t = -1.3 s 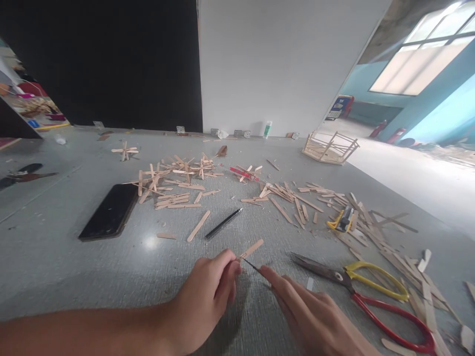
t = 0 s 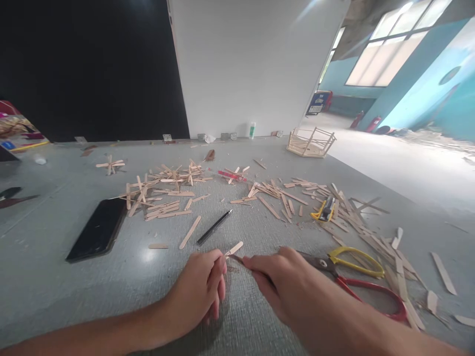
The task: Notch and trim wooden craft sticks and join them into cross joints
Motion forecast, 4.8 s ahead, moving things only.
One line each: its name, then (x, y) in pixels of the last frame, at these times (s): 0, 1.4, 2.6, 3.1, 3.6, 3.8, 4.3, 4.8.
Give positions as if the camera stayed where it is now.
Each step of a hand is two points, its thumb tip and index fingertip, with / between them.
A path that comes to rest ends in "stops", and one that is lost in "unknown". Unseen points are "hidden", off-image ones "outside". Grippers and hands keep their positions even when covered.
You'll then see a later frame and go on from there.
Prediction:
notched wooden craft stick: (232, 251) (228, 249) (225, 246) (224, 245) (227, 246) (228, 247) (225, 249) (224, 249)
slim craft knife: (240, 260) (243, 256) hidden (235, 249) (236, 260) (237, 258) (236, 252) (233, 249)
left hand: (229, 260)/(224, 284) (227, 255)/(222, 284) (225, 253)/(220, 284) (227, 252)/(221, 280) (226, 254)/(224, 273) (225, 256)/(222, 275) (226, 258)/(220, 279) (225, 262)/(217, 281)
right hand: (261, 290)/(243, 281) (260, 255)/(247, 265) unknown

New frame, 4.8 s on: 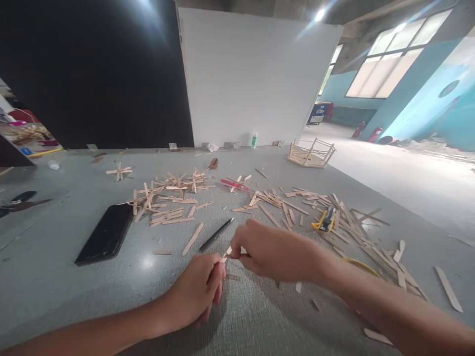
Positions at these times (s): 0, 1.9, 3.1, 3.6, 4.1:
notched wooden craft stick: (226, 256) (226, 255) hidden hidden (233, 272)
slim craft knife: (235, 256) (242, 262) hidden hidden (263, 291)
right hand: (248, 254)/(237, 261) (250, 262)/(242, 273) unknown

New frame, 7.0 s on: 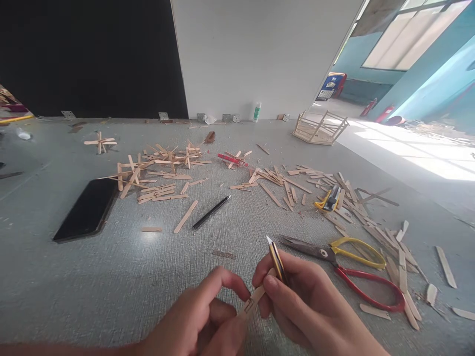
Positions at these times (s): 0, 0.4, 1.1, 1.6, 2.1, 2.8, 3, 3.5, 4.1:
notched wooden craft stick: (256, 296) (236, 241) (234, 229) (232, 231) (240, 252) (247, 249) (246, 250) (245, 253) (230, 237)
slim craft knife: (278, 263) (271, 251) (250, 243) (240, 253) (243, 261) (251, 255) (251, 254) (249, 262) (246, 267)
left hand: (252, 315)/(246, 306) (231, 244)/(228, 258) (236, 243)/(225, 266) (235, 249)/(220, 269) (237, 265)/(232, 283) (236, 278)/(221, 219) (231, 270)/(233, 227) (234, 275)/(248, 271) (231, 250)/(216, 270)
right hand: (257, 273)/(253, 292) (261, 247)/(254, 233) (268, 259)/(248, 237) (270, 268)/(242, 241) (260, 268)/(246, 242) (261, 258)/(247, 236) (261, 259)/(247, 236) (260, 266)/(243, 245) (256, 268)/(244, 246)

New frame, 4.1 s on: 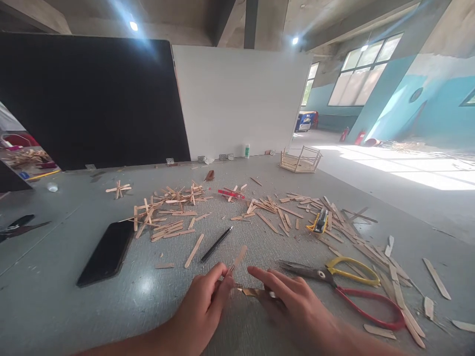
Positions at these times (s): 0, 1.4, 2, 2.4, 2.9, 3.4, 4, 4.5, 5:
slim craft knife: (252, 293) (243, 281) (240, 279) (236, 271) (234, 267) (245, 282) (245, 281) hidden hidden
left hand: (237, 275)/(226, 298) (234, 278)/(227, 309) (232, 273)/(225, 304) (234, 264)/(225, 296) (234, 260)/(227, 285) (232, 273)/(225, 298) (227, 276)/(226, 301) (231, 277)/(227, 302) (231, 280)/(224, 306)
right hand: (261, 293)/(248, 272) (270, 310)/(248, 279) (266, 314)/(245, 276) (261, 288)/(242, 283) (257, 293)/(239, 288) (268, 296)/(247, 293) (273, 303)/(242, 285) unknown

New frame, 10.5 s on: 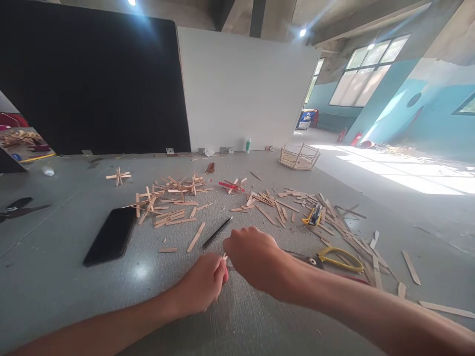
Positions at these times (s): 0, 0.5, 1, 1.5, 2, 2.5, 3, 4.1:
notched wooden craft stick: (225, 257) (225, 254) (229, 253) (248, 256) (248, 251) (243, 248) (239, 264) (234, 258)
slim craft knife: (232, 263) (233, 261) (235, 260) (253, 265) (254, 265) (253, 267) (248, 277) (237, 267)
left hand: (227, 268)/(222, 281) (227, 269)/(221, 282) (229, 259)/(224, 282) (228, 274)/(237, 258) (232, 267)/(238, 271) (235, 260)/(226, 286) (236, 264)/(232, 280) (239, 262)/(229, 280)

